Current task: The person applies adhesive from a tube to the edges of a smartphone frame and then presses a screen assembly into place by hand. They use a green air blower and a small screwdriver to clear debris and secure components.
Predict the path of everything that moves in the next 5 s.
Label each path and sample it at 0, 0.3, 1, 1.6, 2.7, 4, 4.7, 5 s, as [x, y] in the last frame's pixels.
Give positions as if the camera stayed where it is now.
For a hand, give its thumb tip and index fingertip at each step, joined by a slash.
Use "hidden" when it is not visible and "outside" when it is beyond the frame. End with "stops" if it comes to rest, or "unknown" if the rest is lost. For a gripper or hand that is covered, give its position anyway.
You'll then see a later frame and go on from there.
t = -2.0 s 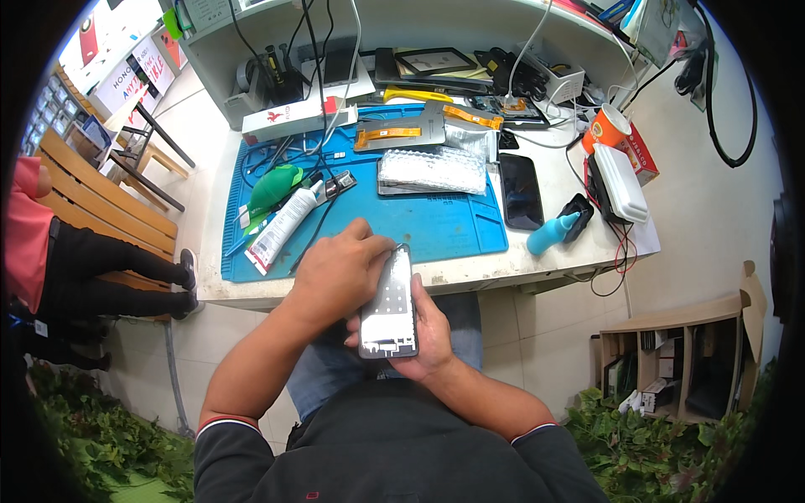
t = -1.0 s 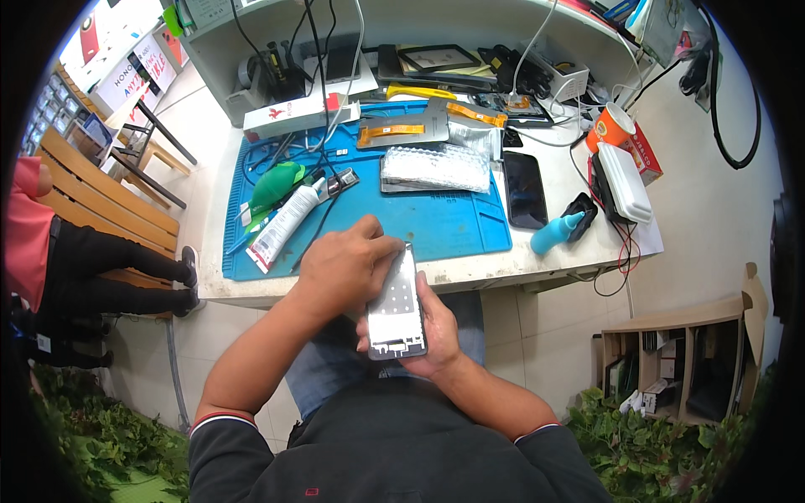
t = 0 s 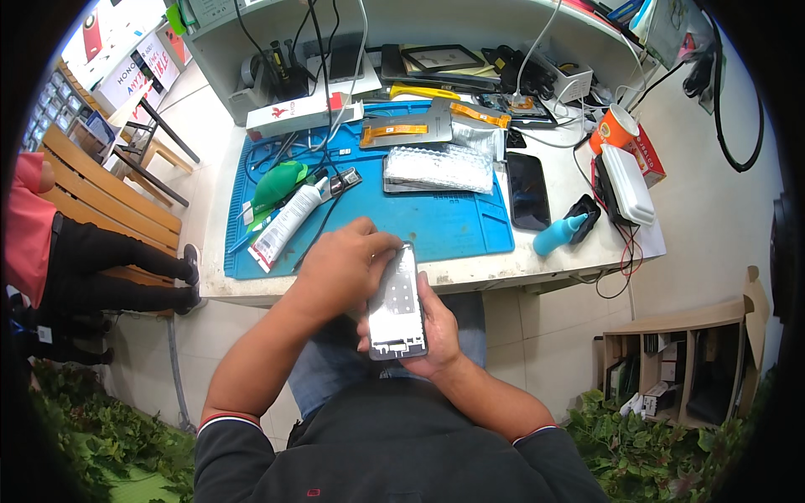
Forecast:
smartphone frame: [396, 306] [397, 305] [396, 305] [395, 304] [394, 305] [403, 295] [388, 287] [388, 287]
green air blower: [279, 182] [279, 182] [279, 182] [279, 182] [279, 182] [299, 175] [337, 180] [359, 188]
left hand: [390, 255]/[396, 245] [391, 252]/[395, 245] [391, 253]/[397, 246] [393, 251]/[396, 245] [390, 250]/[392, 246] [312, 180]/[302, 163] [331, 131]/[342, 150] [374, 154]/[364, 171]
right hand: [426, 274]/[373, 281] [426, 274]/[373, 281] [426, 273]/[373, 282] [425, 273]/[372, 282] [422, 273]/[371, 279] [433, 269]/[381, 270] [412, 262]/[363, 265] [416, 259]/[364, 264]

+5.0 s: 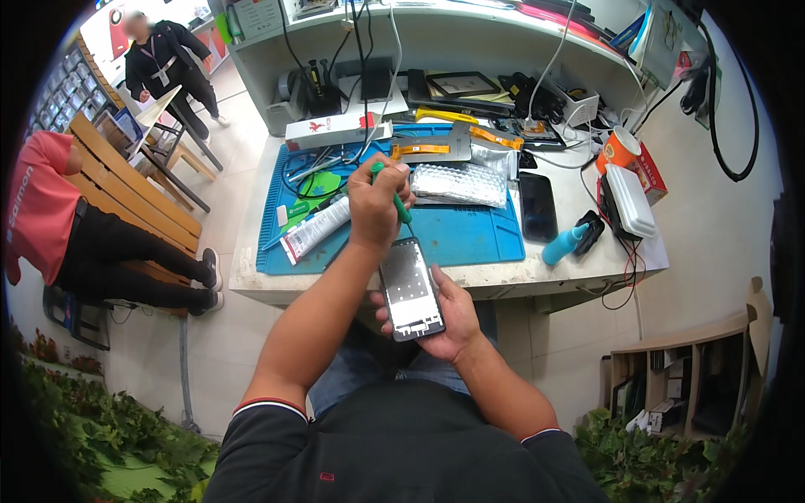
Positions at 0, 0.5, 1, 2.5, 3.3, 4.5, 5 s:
green air blower: [391, 195] [400, 241] [327, 165] [324, 181] stops
left hand: [404, 168]/[395, 182] [398, 202]/[391, 221] [342, 168]/[331, 149] [417, 241]/[420, 232] [414, 245]/[417, 234] [414, 242]/[420, 234] [401, 245]/[402, 220]
right hand: [436, 265]/[389, 267] [449, 259]/[392, 269] [439, 267]/[392, 271] [435, 280]/[391, 285] [432, 284]/[390, 294] [435, 283]/[392, 292] [443, 277]/[395, 281]

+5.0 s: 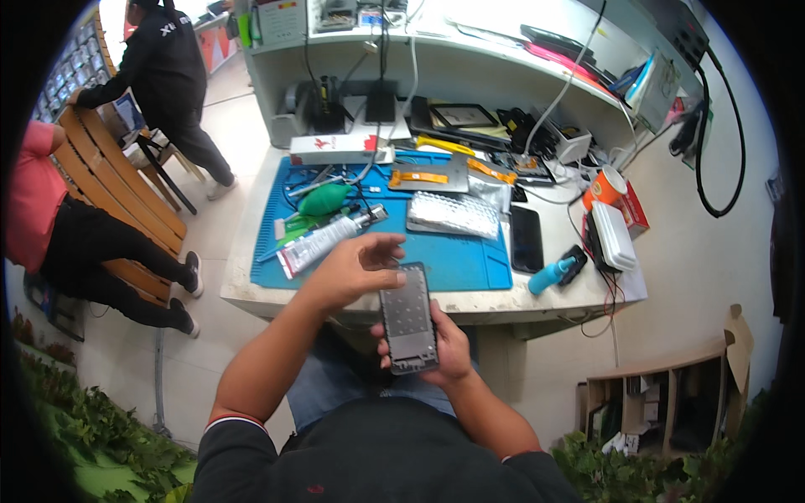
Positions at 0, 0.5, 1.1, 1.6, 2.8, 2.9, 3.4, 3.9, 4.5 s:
smartphone frame: [407, 318] [412, 314] [414, 311] [414, 311] [413, 313] [415, 313] [415, 309] [423, 304] [446, 285]
blue and white toothbrush: [273, 251] [273, 251] [285, 243] [368, 246] [398, 244] [409, 261] [406, 274] [401, 270] [282, 185]
left hand: [400, 269]/[401, 245] [291, 204]/[291, 196] [274, 256]/[285, 240] [311, 259]/[325, 248] [356, 260]/[372, 249] [362, 276]/[380, 267] [367, 311]/[386, 303] [351, 302]/[379, 289] [263, 209]/[275, 193]
right hand: [436, 302]/[389, 303] [440, 300]/[399, 292] [438, 297]/[396, 292] [439, 299]/[397, 294] [437, 299]/[396, 295] [443, 296]/[397, 295] [475, 291]/[394, 297] [466, 285]/[404, 290] [455, 286]/[432, 283]

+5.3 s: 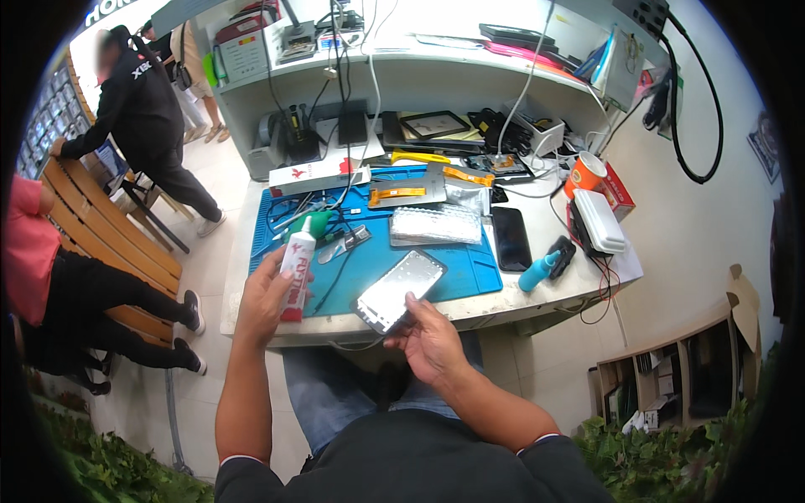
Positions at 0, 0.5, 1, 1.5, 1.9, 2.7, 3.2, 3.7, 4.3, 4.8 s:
white and red adhesive tube: [296, 272] [324, 281] [346, 250] [364, 237] [344, 285] [380, 383] [353, 325] [379, 344] [337, 252] [339, 250]
small white tube cap: [307, 224] [310, 234] [371, 212] [393, 203] [400, 251] [420, 378] [447, 312] [467, 255] stops
left hand: [295, 270]/[301, 254] [359, 296]/[339, 269] [360, 281]/[356, 246] [369, 262]/[365, 235] [362, 314]/[362, 276] [382, 410]/[394, 372] [371, 347]/[371, 318] [353, 373]/[367, 310] [332, 240]/[338, 233] [328, 239]/[340, 232]
right hand: [409, 298]/[397, 295] [399, 303]/[390, 294] [423, 328]/[400, 338] [402, 327]/[378, 337] [447, 323]/[415, 362] [423, 385]/[412, 373] [453, 272]/[452, 257] [416, 349]/[403, 319] [419, 335]/[436, 293] [423, 334]/[422, 301]

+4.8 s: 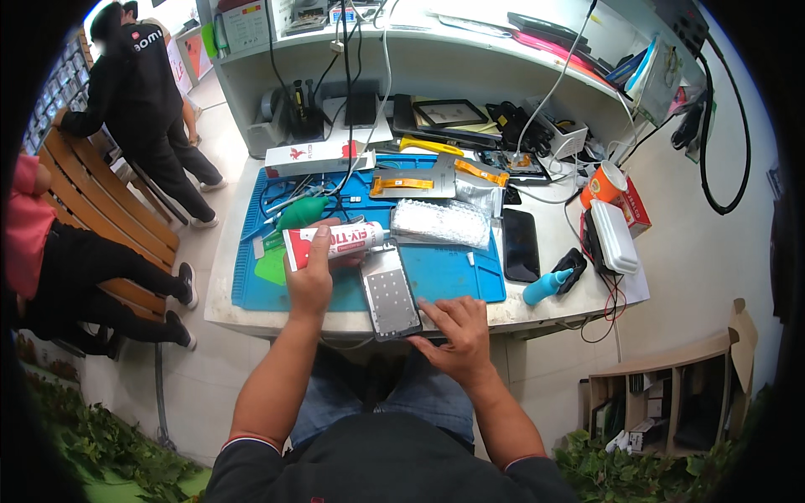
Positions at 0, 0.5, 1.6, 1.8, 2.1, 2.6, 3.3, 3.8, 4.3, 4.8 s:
smartphone frame: [390, 290] [383, 289] [377, 302] stops
left hand: [322, 229]/[336, 221] [306, 227]/[326, 219] [320, 241]/[332, 235] [321, 241]/[332, 235] [324, 240]/[335, 235] stops
right hand: [416, 339]/[419, 305] [366, 337]/[421, 282] [398, 362]/[426, 303] [422, 339]/[434, 312] [434, 327]/[441, 316] [434, 326]/[440, 318] [436, 325]/[441, 319] [436, 324]/[441, 319] [451, 311]/[447, 317] [471, 299]/[457, 321]

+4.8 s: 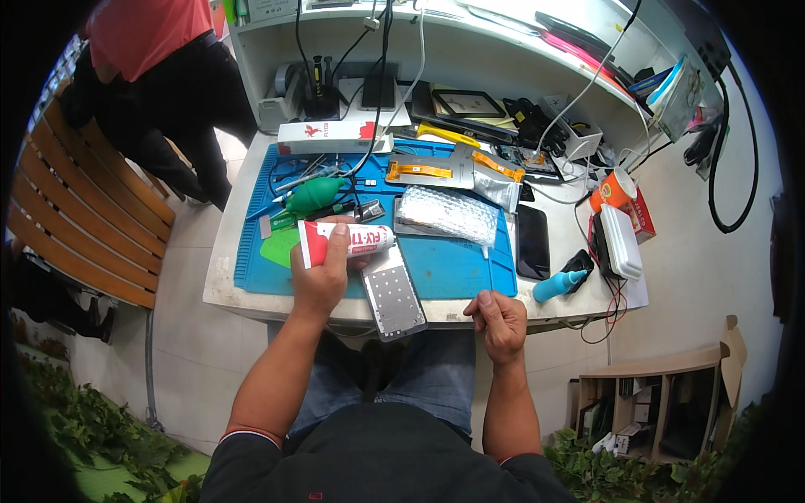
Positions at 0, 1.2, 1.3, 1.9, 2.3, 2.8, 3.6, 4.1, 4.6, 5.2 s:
white and red adhesive tube: [346, 241] [349, 246] [349, 246] [349, 250] [348, 252] [350, 254] [351, 257] [352, 258] stops
left hand: [340, 226]/[351, 223] [341, 230]/[351, 228] [341, 230]/[351, 228] [342, 234]/[355, 230] [342, 235]/[355, 230] [345, 237]/[356, 234] [347, 241]/[359, 238] [347, 242]/[362, 241] stops

